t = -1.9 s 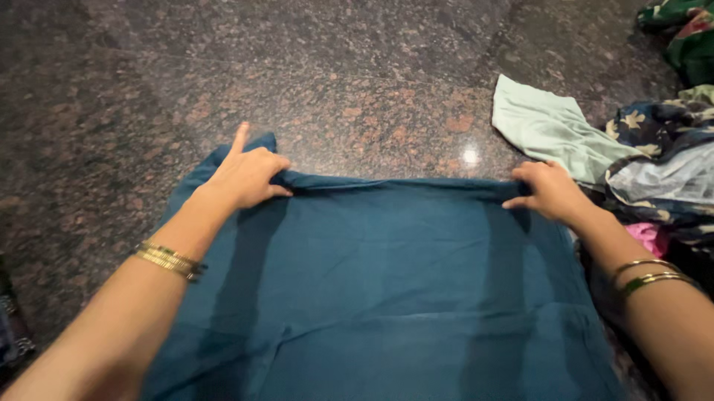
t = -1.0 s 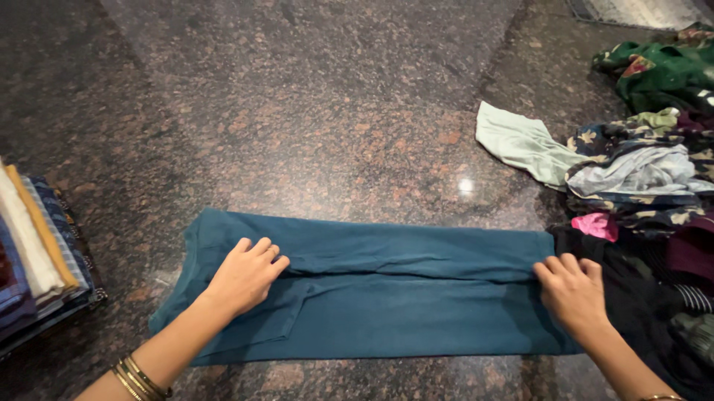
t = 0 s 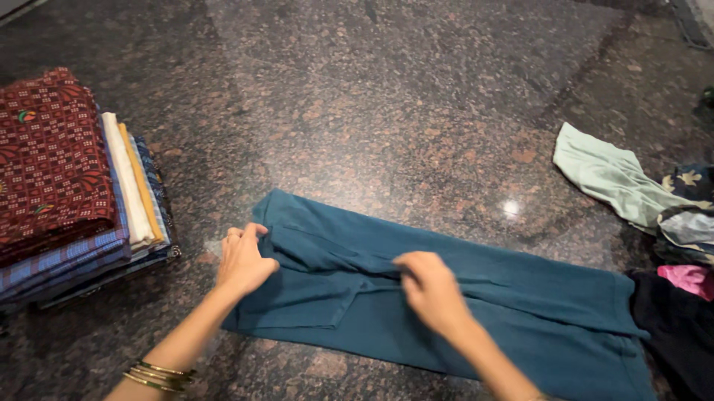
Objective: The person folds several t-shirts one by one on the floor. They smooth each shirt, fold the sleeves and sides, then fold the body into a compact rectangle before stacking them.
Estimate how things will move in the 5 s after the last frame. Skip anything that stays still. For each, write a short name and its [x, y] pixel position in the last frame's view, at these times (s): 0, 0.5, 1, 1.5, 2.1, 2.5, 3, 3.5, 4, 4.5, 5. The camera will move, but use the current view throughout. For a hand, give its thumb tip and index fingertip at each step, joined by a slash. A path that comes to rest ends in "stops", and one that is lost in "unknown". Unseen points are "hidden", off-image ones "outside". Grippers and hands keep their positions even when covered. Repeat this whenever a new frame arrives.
teal printed t-shirt: [435, 303] [431, 299] [428, 298] [429, 298] [430, 294] [431, 294] [435, 296] [424, 293] [413, 300] [425, 303] [367, 286]
left hand: [272, 261]/[262, 233] [265, 267]/[267, 264] [275, 302]/[292, 284] [262, 296]/[278, 288] [273, 302]/[289, 291] [274, 280]/[280, 274] [339, 250]/[341, 233] [393, 290]/[397, 249] [439, 322]/[448, 281] [447, 325]/[454, 285] [328, 227]/[346, 227]
right hand: [407, 278]/[401, 262] [308, 283]/[323, 247] [323, 304]/[308, 288] [350, 292]/[343, 274] [358, 299]/[335, 286] [365, 296]/[369, 279] [375, 272]/[377, 247] [553, 319]/[602, 306] [584, 323]/[616, 325] [605, 322]/[589, 323] [449, 253]/[443, 243]

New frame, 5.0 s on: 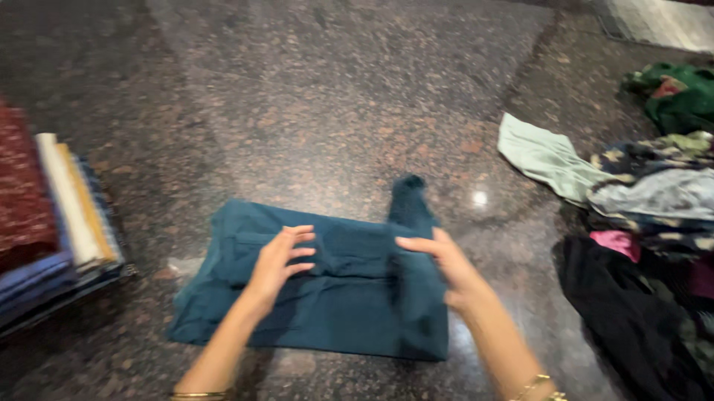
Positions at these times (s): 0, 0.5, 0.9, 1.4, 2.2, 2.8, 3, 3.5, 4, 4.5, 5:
teal printed t-shirt: [329, 284] [299, 283] [298, 279] [304, 279] [419, 282] [426, 283] [468, 302] outside outside outside outside
left hand: [288, 230]/[309, 230] [247, 263]/[237, 233] [214, 263]/[196, 230] [309, 296]/[280, 273] [387, 285]/[386, 277] [432, 345]/[436, 313] [472, 361]/[484, 321] outside outside outside outside
right hand: [405, 243]/[400, 235] [292, 282]/[305, 256] [340, 299]/[348, 270] [364, 256]/[364, 244] [419, 383]/[403, 350] outside [474, 365]/[444, 359] outside/[692, 357] outside outside outside

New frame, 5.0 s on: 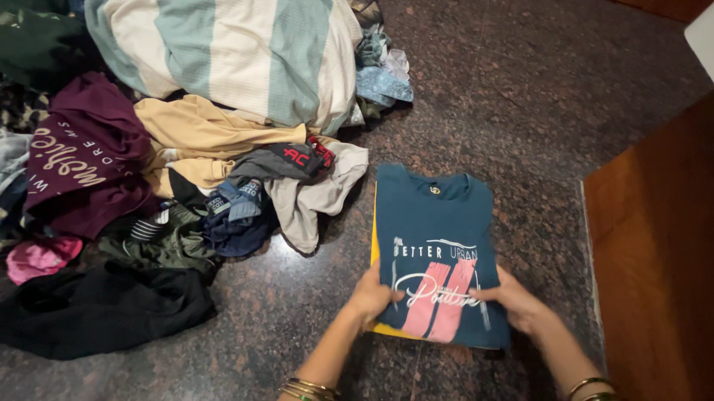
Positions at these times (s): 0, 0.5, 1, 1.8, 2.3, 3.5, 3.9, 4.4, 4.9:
teal printed t-shirt: [437, 256] [432, 263] [425, 244] [425, 244] [425, 244] hidden hidden hidden hidden
maroon printed t-shirt: [87, 156] [87, 156] [87, 156] [106, 171] [105, 149] outside outside hidden hidden
left hand: [402, 294]/[398, 254] [391, 319]/[362, 269] [386, 311]/[393, 284] [82, 239]/[68, 222] [104, 196]/[101, 174] unknown
right hand: [470, 293]/[468, 264] [480, 277]/[499, 263] [399, 253]/[410, 225] [209, 200]/[210, 183] [129, 192]/[101, 142] outside unknown

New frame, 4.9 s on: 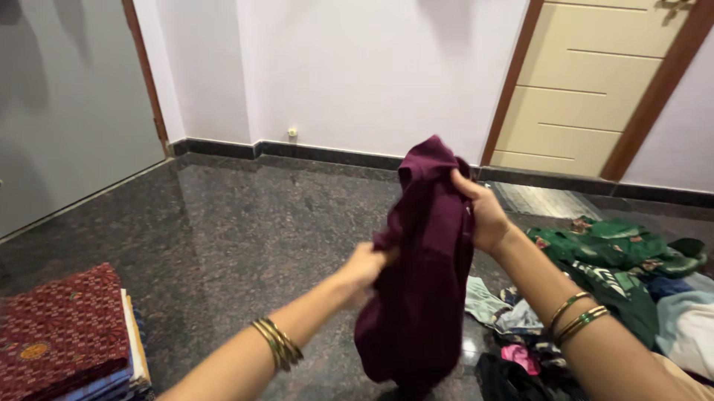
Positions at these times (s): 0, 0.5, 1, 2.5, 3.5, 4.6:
maroon printed t-shirt: [422, 267] [404, 274] [450, 246] [435, 279] [468, 274] [475, 283]
left hand: [400, 242]/[407, 243] [405, 151]/[418, 167] [401, 176]/[407, 193] [466, 156]/[478, 177] [449, 257]/[444, 251] [467, 231]/[460, 220]
right hand: [456, 172]/[431, 180] [453, 177]/[458, 198] [532, 158]/[512, 151] [476, 192]/[482, 174] [561, 146]/[556, 146] [513, 180]/[506, 192]

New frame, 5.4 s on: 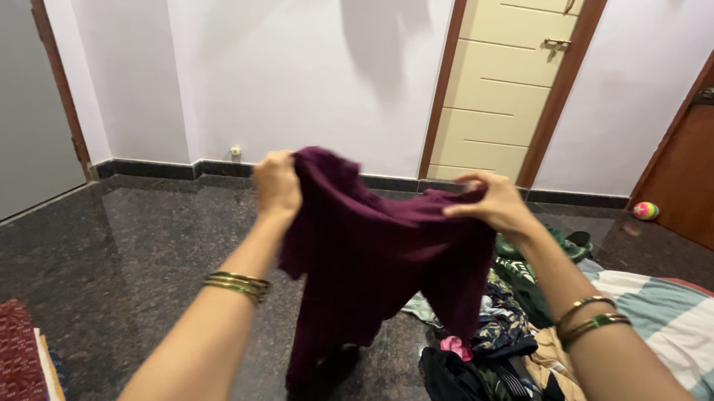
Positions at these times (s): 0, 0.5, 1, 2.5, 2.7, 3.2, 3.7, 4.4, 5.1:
maroon printed t-shirt: [374, 256] [376, 211] [382, 270] [357, 223] [335, 234] [344, 215] [314, 267] [305, 328] [313, 345]
left hand: [288, 152]/[292, 153] [273, 127]/[275, 122] [267, 171]/[271, 173] [243, 141]/[244, 142] [221, 137]/[218, 141] [215, 119]/[223, 130] [236, 192]/[228, 161] [223, 376]/[223, 385] outside
right hand: [448, 216]/[456, 183] [515, 141]/[529, 138] [475, 204]/[473, 193] [489, 190]/[484, 181] [499, 186]/[496, 178] [520, 141]/[515, 133] [386, 177]/[402, 152] [393, 362]/[399, 358] outside

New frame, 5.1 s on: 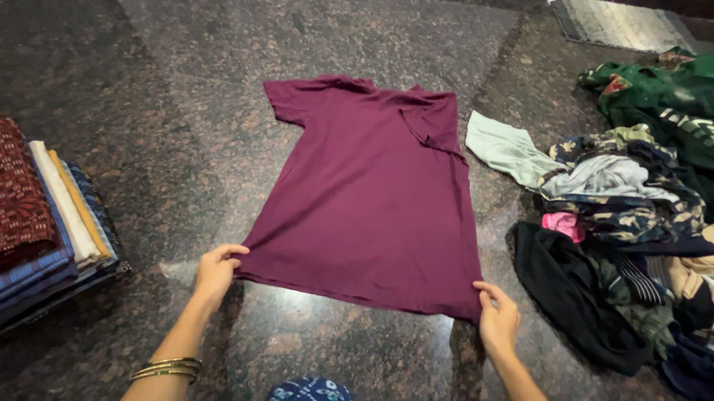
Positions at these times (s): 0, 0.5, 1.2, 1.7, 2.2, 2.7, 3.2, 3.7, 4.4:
maroon printed t-shirt: [370, 198] [368, 195] [372, 199] [358, 198] [306, 191] [303, 189] [344, 203] [326, 234] [325, 197]
left hand: [238, 263]/[248, 251] [243, 264]/[242, 249] [233, 264]/[232, 247] [195, 231]/[205, 225] [189, 201]/[187, 197] [323, 311]/[331, 271] [258, 269]/[295, 246] [183, 267]/[186, 260] [204, 125]/[194, 113]
right hand: [482, 294]/[478, 285] [462, 311]/[459, 294] [506, 300]/[502, 287] [462, 316]/[456, 303] [295, 314]/[288, 307] [396, 190]/[397, 158] [467, 280]/[482, 289] [442, 199]/[451, 193] [427, 107]/[435, 101]

